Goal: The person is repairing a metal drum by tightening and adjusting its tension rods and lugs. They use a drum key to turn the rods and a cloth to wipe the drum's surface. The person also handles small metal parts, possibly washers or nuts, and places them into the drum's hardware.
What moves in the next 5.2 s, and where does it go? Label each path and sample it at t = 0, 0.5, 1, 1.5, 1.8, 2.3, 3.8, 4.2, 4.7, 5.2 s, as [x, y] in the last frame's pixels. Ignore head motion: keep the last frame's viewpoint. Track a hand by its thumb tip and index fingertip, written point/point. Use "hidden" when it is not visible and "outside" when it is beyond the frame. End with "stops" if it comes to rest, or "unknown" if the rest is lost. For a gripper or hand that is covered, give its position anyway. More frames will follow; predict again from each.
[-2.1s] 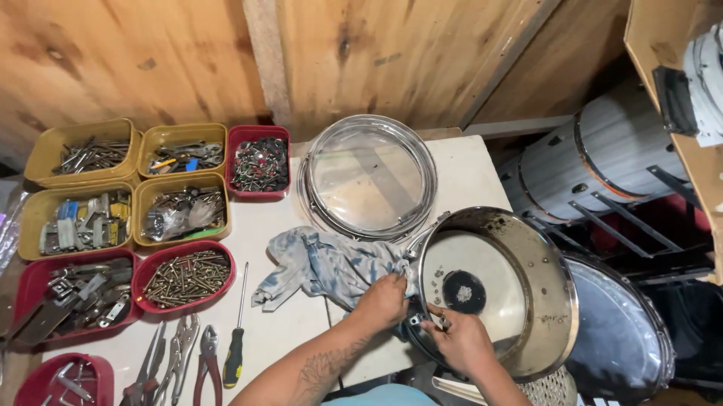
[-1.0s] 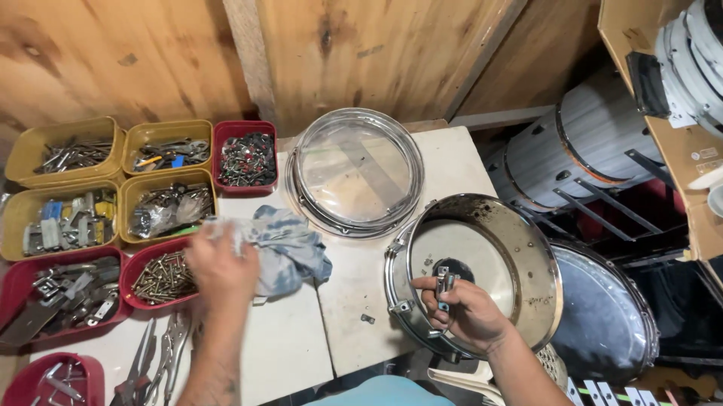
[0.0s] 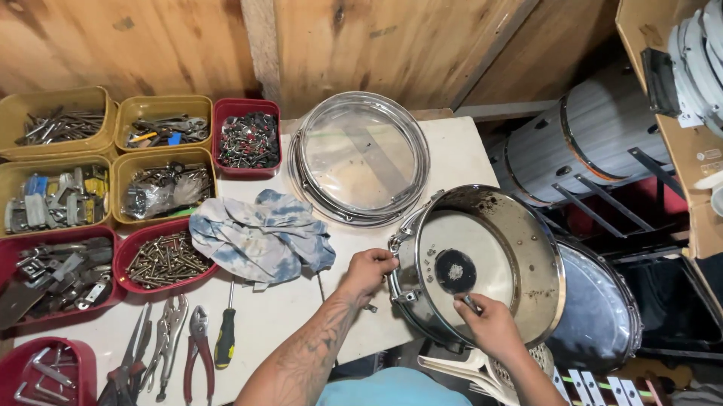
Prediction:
L-shaped metal drum key: [470, 303] [466, 318] [459, 315] [457, 315] [456, 314] [456, 315] [432, 296] [426, 308] [454, 315] [452, 312]
chrome drum lug: [392, 261] [405, 262] [407, 263] [408, 263] [407, 265] [403, 266] [402, 278] [399, 284] [407, 263] [408, 264]
left hand: [398, 263]/[395, 257] [402, 264]/[399, 258] [406, 265]/[402, 258] [408, 264]/[404, 258] [408, 263]/[403, 259] [405, 263]/[400, 258] [408, 283]/[405, 277] [404, 278]/[398, 273] [409, 262]/[405, 258] [410, 261]/[407, 260]
right hand: [456, 303]/[454, 300] [451, 319]/[453, 317] [443, 317]/[446, 313] [442, 317]/[444, 312] [441, 318]/[443, 311] [440, 318]/[443, 311] [430, 299]/[423, 286] [425, 312]/[422, 293] [436, 316]/[440, 311] [433, 314]/[439, 311]

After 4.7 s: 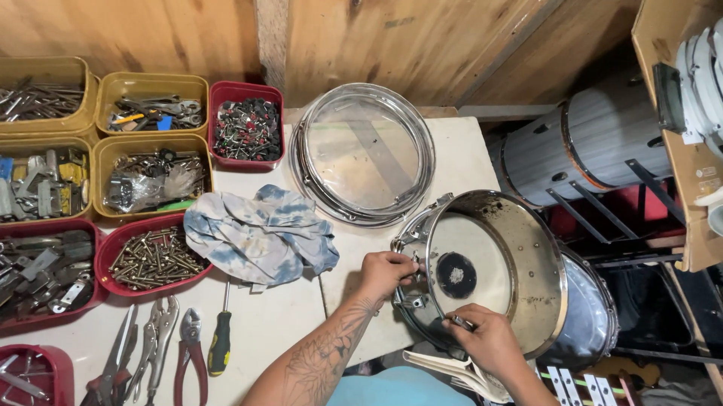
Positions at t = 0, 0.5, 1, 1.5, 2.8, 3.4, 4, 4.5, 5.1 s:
L-shaped metal drum key: [462, 323] [460, 319] [461, 318] [461, 318] [446, 311] [467, 315] [477, 317] stops
chrome drum lug: [415, 267] [415, 268] [414, 267] [392, 264] [396, 258] [400, 264] [433, 279] [432, 275] [431, 274]
left hand: [417, 267]/[412, 262] [417, 264]/[413, 263] [417, 265]/[411, 262] [396, 257]/[392, 253] [401, 269]/[398, 257] [404, 269]/[401, 262] [430, 279]/[421, 264] [433, 278]/[426, 265] [430, 273]/[428, 269]
right hand: [444, 324]/[447, 318] [442, 322]/[446, 318] [443, 321]/[446, 320] [442, 321]/[446, 318] [428, 314]/[438, 301] [451, 317]/[453, 310] [459, 320]/[459, 312] stops

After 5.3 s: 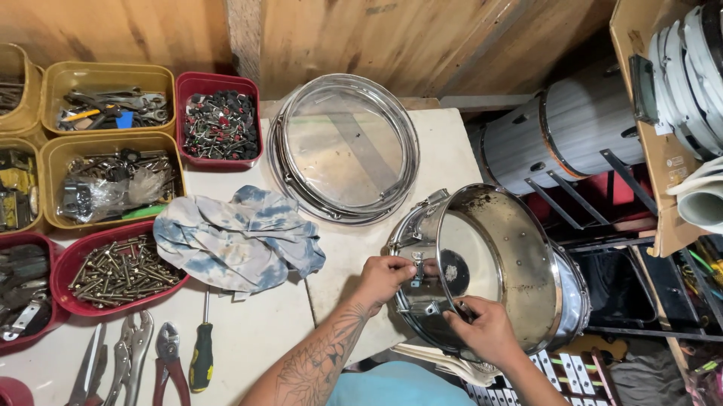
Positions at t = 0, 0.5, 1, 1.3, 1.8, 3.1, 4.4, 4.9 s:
chrome drum lug: [417, 270] [414, 270] [423, 270] [430, 270] [434, 269] [432, 269] stops
left hand: [416, 271]/[413, 265] [410, 270]/[409, 262] [418, 271]/[415, 262] [426, 271]/[423, 262] [429, 271]/[426, 262] [429, 271]/[426, 263] [431, 271]/[425, 270] [429, 284]/[423, 275]

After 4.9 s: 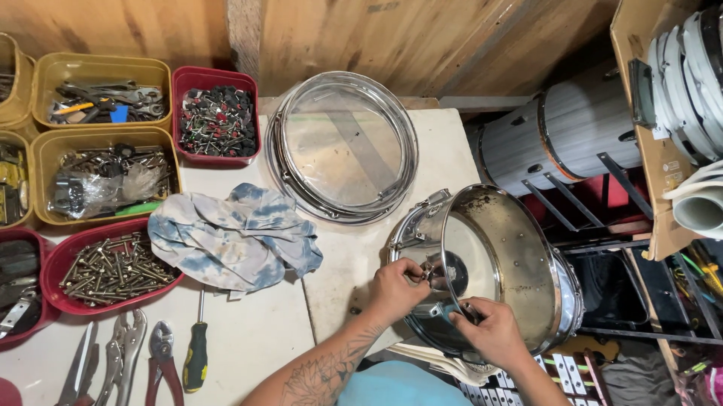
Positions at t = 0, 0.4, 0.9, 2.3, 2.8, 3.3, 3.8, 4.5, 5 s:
L-shaped metal drum key: [470, 312] [469, 313] [469, 312] [468, 313] [467, 312] [465, 311] [458, 313] [438, 313] [440, 308]
chrome drum lug: [426, 274] [427, 275] [427, 275] [428, 276] [426, 275] [424, 274] [411, 268] [376, 271] [338, 278]
left hand: [427, 286]/[422, 277] [428, 286]/[422, 277] [429, 287]/[422, 279] [421, 285]/[430, 278] [418, 282]/[427, 274] [418, 285]/[425, 272] [414, 279]/[409, 266] [382, 277]/[374, 269] [343, 288]/[335, 276]
right hand: [451, 315]/[450, 312] [451, 315]/[450, 312] [451, 315]/[449, 313] [450, 316]/[449, 311] [449, 315]/[447, 312] [448, 314]/[446, 311] [439, 316]/[438, 310] [423, 315]/[422, 314] [423, 312]/[425, 296]

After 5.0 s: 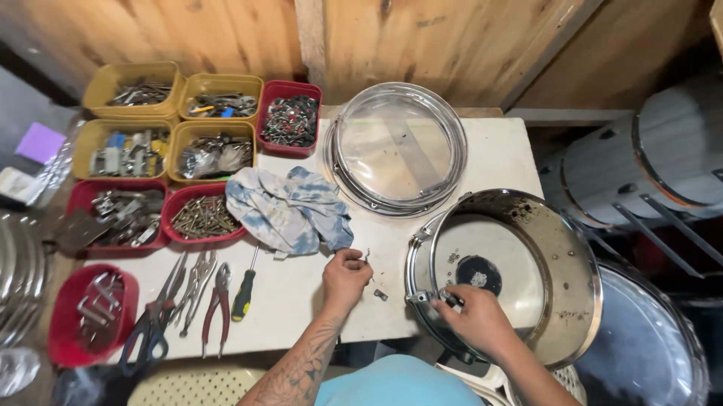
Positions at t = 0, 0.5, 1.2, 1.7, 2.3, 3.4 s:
blue and white cloth: [288, 211] [288, 211] [288, 211] [288, 211] [288, 211] [306, 217]
L-shaped metal drum key: [450, 299] [387, 303] [296, 297] [300, 285] [311, 279] [311, 279]
chrome drum lug: [364, 259] [322, 300] [251, 309] [293, 302] [349, 294] [395, 327]
left hand: [366, 268]/[362, 257] [329, 306]/[323, 298] [266, 306]/[260, 296] unknown
right hand: [433, 301]/[443, 291] [395, 334]/[384, 332] [298, 299]/[306, 296] [311, 286]/[306, 273] [353, 293]/[354, 282] [394, 327]/[395, 323]

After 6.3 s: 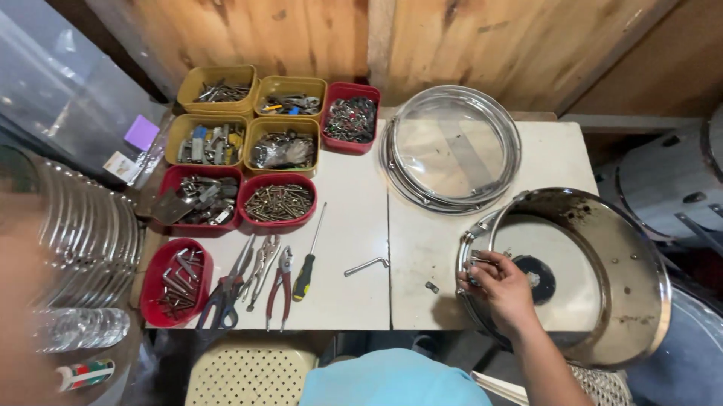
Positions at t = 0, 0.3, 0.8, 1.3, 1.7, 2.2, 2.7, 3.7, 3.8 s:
chrome drum lug: [472, 271] [484, 277] [501, 302] [496, 298] [459, 298] [449, 302] [449, 306] stops
small metal lug nut: [432, 286] [432, 286] [435, 287] [440, 288] [455, 299] [449, 305] stops
right hand: [475, 269]/[479, 257] [484, 281]/[486, 268] [506, 306]/[506, 291] [498, 307]/[495, 291] [469, 303]/[460, 291] [459, 305]/[446, 296] [450, 320]/[445, 300] stops

